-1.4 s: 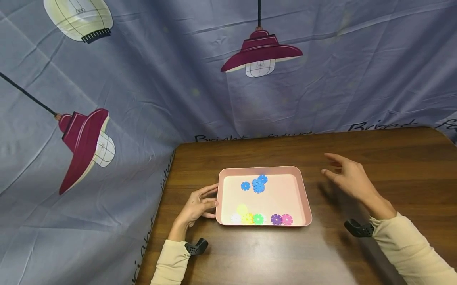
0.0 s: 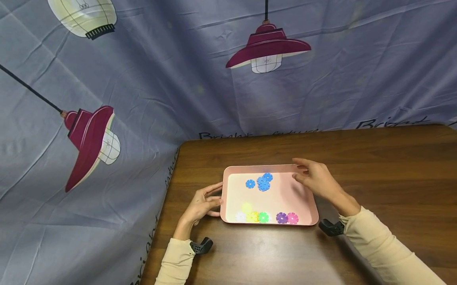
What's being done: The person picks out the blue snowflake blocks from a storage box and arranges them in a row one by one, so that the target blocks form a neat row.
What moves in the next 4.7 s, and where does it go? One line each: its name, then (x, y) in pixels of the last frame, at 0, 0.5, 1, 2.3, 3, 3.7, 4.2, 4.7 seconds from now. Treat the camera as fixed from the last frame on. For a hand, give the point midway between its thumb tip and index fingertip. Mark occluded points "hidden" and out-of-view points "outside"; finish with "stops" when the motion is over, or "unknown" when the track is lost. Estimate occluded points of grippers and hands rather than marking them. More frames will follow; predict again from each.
blue snowflake block: (264, 184) (264, 184) (264, 184) (262, 183) (261, 183) (261, 183) (267, 180) (286, 175)
right hand: (299, 167) (288, 173) (279, 180) (271, 183) (268, 184) (267, 183) (274, 180) (291, 175)

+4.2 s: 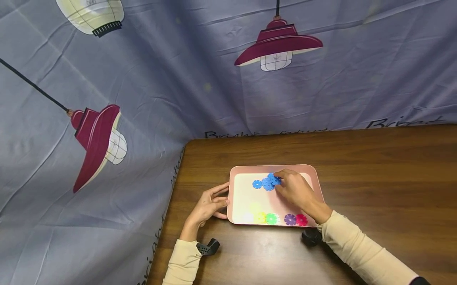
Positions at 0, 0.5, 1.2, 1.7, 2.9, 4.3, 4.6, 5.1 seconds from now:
blue snowflake block: (275, 180) (295, 176) (326, 170) (341, 176) (338, 185) hidden hidden hidden
right hand: (282, 180) (299, 176) (332, 170) (347, 175) (345, 186) (336, 171) (327, 170) (311, 171)

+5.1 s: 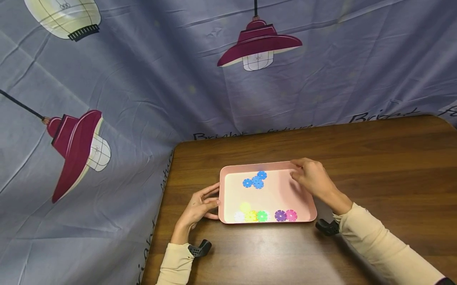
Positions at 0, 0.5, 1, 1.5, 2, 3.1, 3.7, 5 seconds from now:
right hand: (298, 167) (284, 172) (273, 179) (267, 182) (264, 183) (261, 182) stops

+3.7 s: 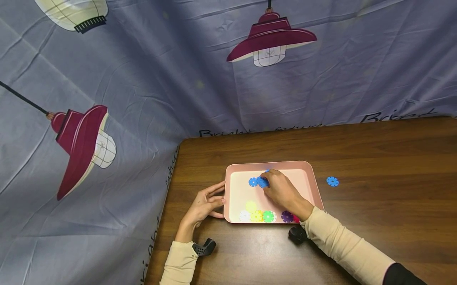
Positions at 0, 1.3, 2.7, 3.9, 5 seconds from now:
blue snowflake block: (264, 183) (263, 182) (294, 171) (343, 170) (353, 180)
right hand: (269, 182) (267, 182) (297, 171) (347, 169) (357, 179)

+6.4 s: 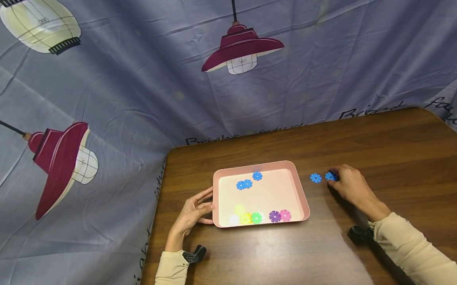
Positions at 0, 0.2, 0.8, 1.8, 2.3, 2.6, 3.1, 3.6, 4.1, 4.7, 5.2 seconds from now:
right hand: (335, 176) (334, 176) (328, 164) (297, 164) (285, 166) (278, 171) (264, 176) (260, 178) (256, 180) (253, 182) (251, 183)

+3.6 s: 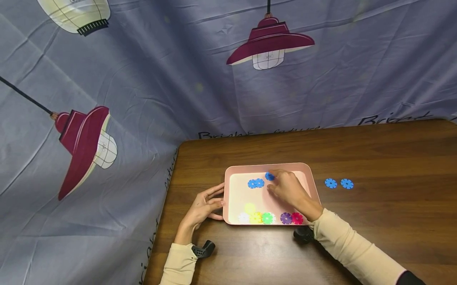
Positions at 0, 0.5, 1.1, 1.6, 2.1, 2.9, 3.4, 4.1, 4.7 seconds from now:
blue snowflake block: (259, 183) (259, 183) (259, 183) (259, 183) (259, 183) (259, 183) (268, 180) (288, 174) (304, 169)
right hand: (274, 179) (270, 180) (266, 182) (264, 183) (262, 183) (264, 182) (271, 178) (292, 173) (311, 168)

